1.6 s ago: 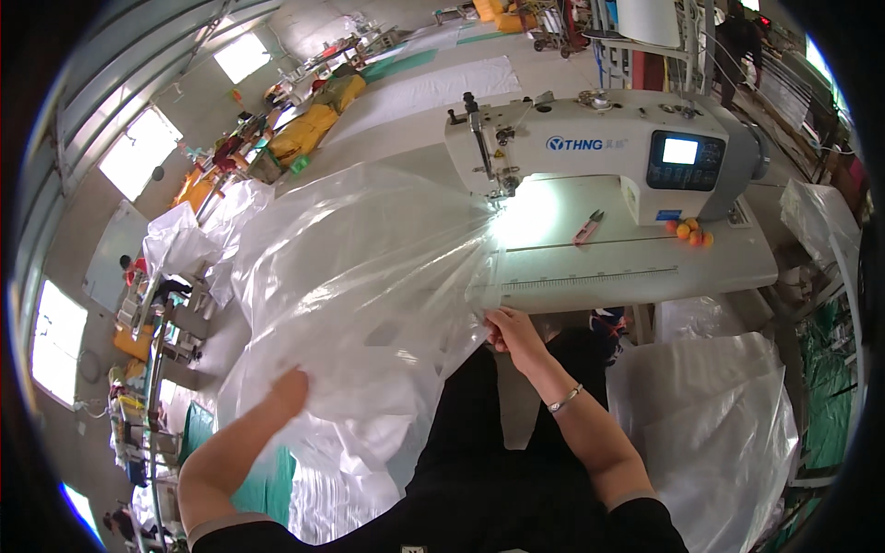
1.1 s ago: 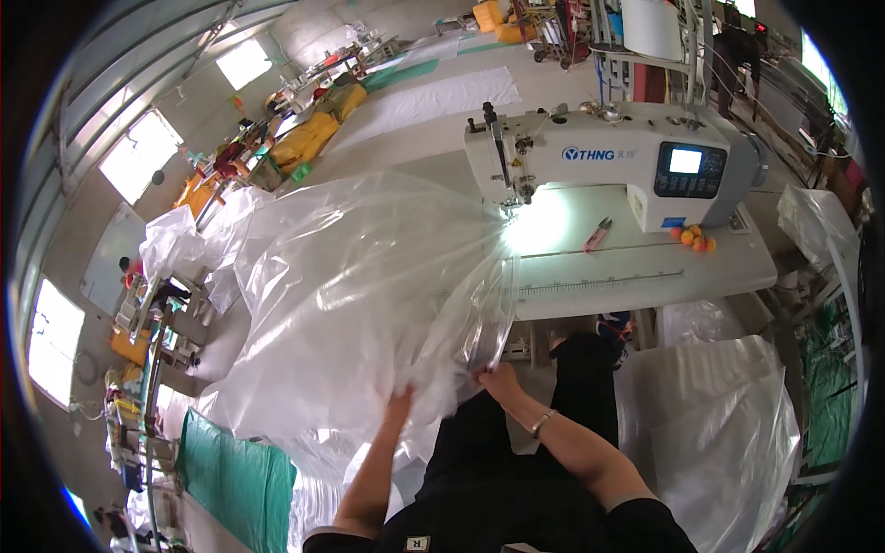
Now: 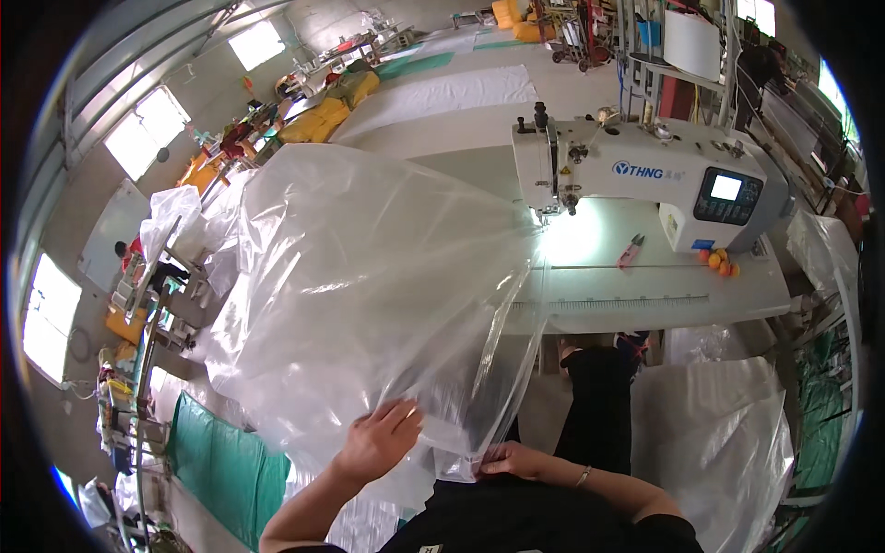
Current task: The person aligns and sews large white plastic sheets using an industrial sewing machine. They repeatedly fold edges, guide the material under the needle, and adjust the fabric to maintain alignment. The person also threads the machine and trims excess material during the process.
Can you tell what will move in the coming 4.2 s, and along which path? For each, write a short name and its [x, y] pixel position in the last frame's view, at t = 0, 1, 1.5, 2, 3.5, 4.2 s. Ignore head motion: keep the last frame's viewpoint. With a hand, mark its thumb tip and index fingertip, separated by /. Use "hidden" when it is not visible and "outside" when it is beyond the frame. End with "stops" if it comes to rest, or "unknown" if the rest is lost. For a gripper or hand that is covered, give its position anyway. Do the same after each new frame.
large translucent plastic sheet: [373, 304] [392, 314] [390, 311] [399, 304] [392, 306] [391, 307]
left hand: [403, 426]/[405, 413] [526, 439]/[520, 436] [530, 296]/[532, 266] [529, 261]/[521, 252] [532, 266]/[542, 253] [529, 264]/[540, 256]
right hand: [483, 468]/[472, 465] [528, 386]/[510, 390] [522, 390]/[513, 403] [553, 401]/[549, 415] [550, 257]/[556, 258] [547, 275]/[548, 273]

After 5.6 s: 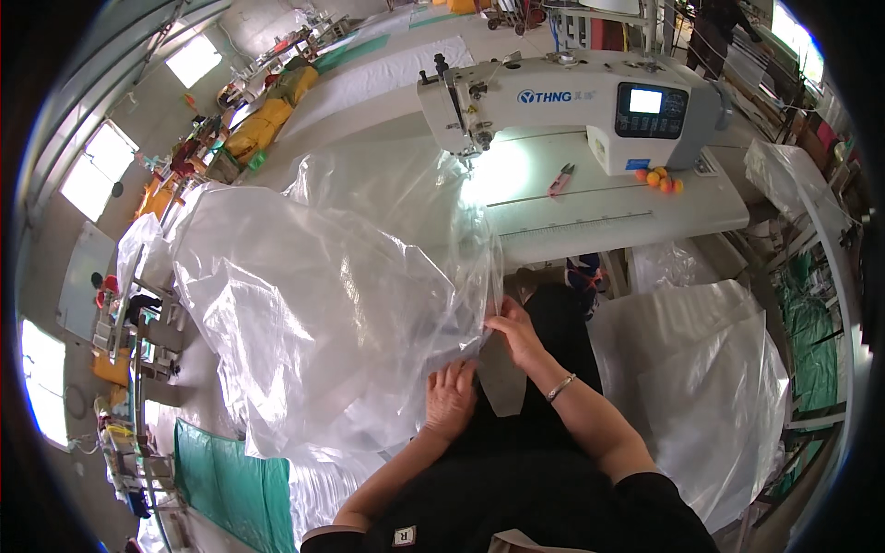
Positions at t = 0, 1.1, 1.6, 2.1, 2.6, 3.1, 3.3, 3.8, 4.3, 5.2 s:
large translucent plastic sheet: [339, 297] [342, 307] [341, 305] [339, 301] [339, 289] [337, 274] [335, 270] [328, 270] [334, 272] [322, 285]
left hand: [470, 393]/[470, 370] [466, 388]/[465, 384] [465, 392]/[466, 393] [487, 392]/[478, 392] [486, 389]/[480, 391] [479, 325]/[476, 328] [480, 300]/[479, 300] [485, 261]/[483, 262] [490, 216]/[481, 198] [453, 235]/[444, 208]
right hand: [486, 324]/[484, 308] [472, 427]/[480, 422] [459, 430]/[475, 422] [451, 352]/[446, 348] [486, 240]/[491, 233] [492, 234]/[491, 227] [489, 224]/[491, 221] [483, 221]/[487, 220] [527, 215]/[529, 212] [734, 171]/[736, 166]

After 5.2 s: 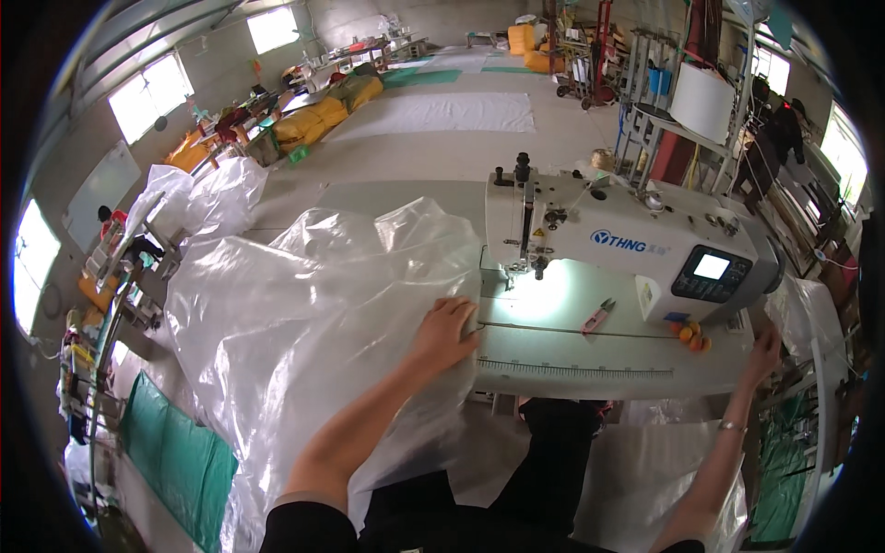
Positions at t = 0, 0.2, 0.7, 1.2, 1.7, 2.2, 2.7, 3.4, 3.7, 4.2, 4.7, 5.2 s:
large translucent plastic sheet: [325, 346] [322, 353] [331, 362] [335, 363] [337, 357] [339, 354] [347, 357] stops
white sewing thread: hidden hidden hidden hidden hidden hidden hidden [489, 291] [486, 324] [519, 252] [524, 250] [533, 256]
left hand: [473, 337]/[472, 305] [439, 385]/[450, 352] [436, 460]/[458, 445] [487, 320]/[489, 300] [505, 318]/[507, 298] [508, 311]/[513, 295] [503, 288]/[503, 275] [465, 301]/[464, 299] [475, 338]/[475, 334] [516, 252]/[509, 252] [518, 248]/[515, 252] [532, 257]/[533, 266]
right hand: [763, 329]/[765, 323] [668, 349]/[670, 339] [473, 396]/[458, 372] [473, 417]/[467, 395] [479, 409]/[475, 383] [486, 398]/[479, 371] [524, 398]/[512, 371] [516, 311]/[512, 305] [488, 303]/[483, 318] [515, 326]/[516, 309] [547, 271]/[539, 258] [552, 264]/[546, 257]

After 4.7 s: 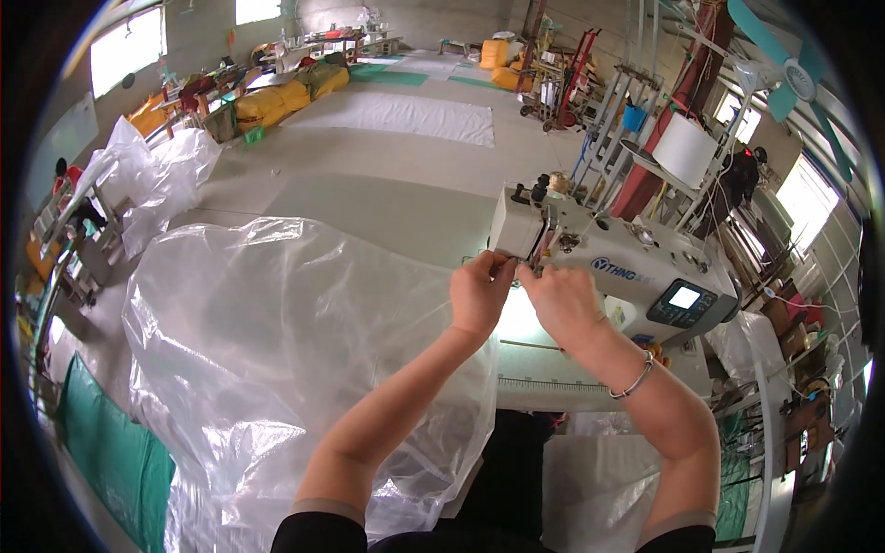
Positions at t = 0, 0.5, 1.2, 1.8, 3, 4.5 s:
pink thread snips: [576, 334] [576, 334] [576, 334] [576, 334] [576, 334] [572, 316]
white sewing thread: [516, 265] [524, 271] [504, 281] [506, 288] [513, 341] [489, 370]
left hand: [509, 263]/[503, 266] [521, 272]/[520, 281] [500, 285]/[500, 293] [502, 298]/[500, 298] [493, 337]/[498, 334] [475, 408]/[473, 408]
right hand: [539, 288]/[531, 274] [544, 282]/[539, 274] [546, 283]/[530, 267] [539, 288]/[528, 275] [528, 346]/[526, 351] [565, 319]/[570, 313]

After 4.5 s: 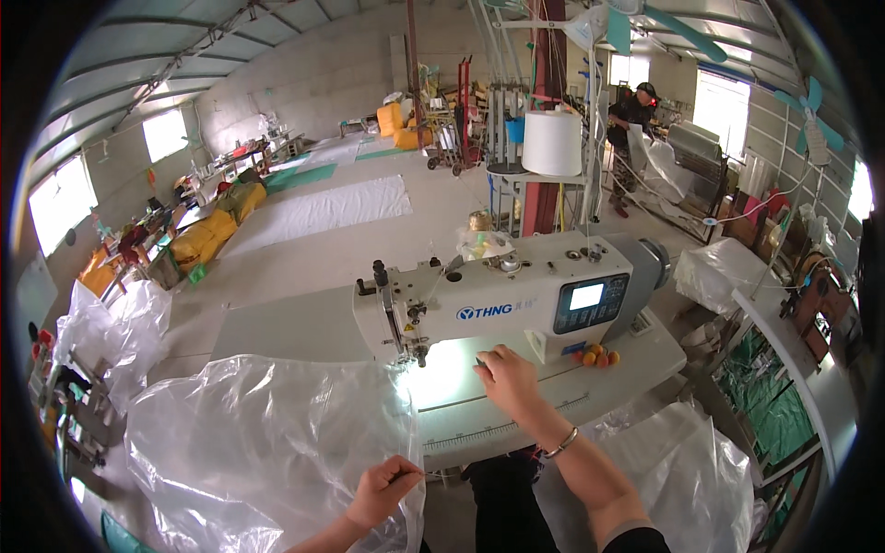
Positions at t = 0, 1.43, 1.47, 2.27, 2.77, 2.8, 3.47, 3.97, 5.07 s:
white sewing thread: [419, 440] [433, 349] [434, 357] [400, 418] [424, 420] [426, 418] [420, 480] [409, 410] [424, 383]
left hand: [418, 475]/[417, 475] [383, 499]/[383, 497] [385, 499]/[384, 500] [394, 515]/[393, 522] [421, 412]/[426, 406] [425, 413]/[428, 408] [415, 513]/[410, 514] [391, 462]/[389, 461] [421, 388]/[411, 373]
right hand: [482, 367]/[485, 360] [440, 350]/[451, 350] [438, 358]/[448, 357] [407, 408]/[420, 411] [427, 424]/[434, 433] [430, 423]/[436, 432] [453, 439]/[451, 431] [428, 367]/[436, 353] [431, 381]/[438, 365]

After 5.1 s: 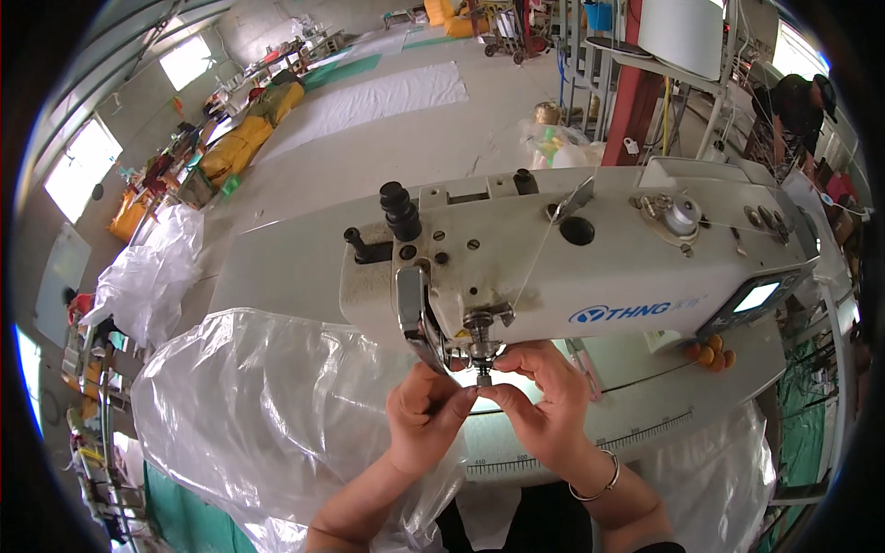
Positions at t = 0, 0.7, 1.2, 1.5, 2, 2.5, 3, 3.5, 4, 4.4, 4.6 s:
white sewing thread: [477, 387] [473, 406] [468, 394] [455, 394] [406, 458] [448, 535] outside [490, 544] [435, 514] [446, 522] [451, 519]
left hand: [473, 389]/[458, 364] [461, 413]/[442, 392] [456, 396]/[441, 380] [426, 404]/[439, 409] [366, 508]/[389, 518] [400, 552]/outside [488, 515]/[492, 514] [375, 515]/[374, 516] outside outside outside
right hand: [490, 385]/[505, 365] [483, 395]/[499, 368] [481, 393]/[500, 366] [514, 360]/[524, 352] [429, 426]/[426, 417] [479, 511]/[481, 530] outside [667, 413]/[675, 396] [476, 339]/[507, 356] [479, 335]/[505, 342] [498, 334]/[504, 331]

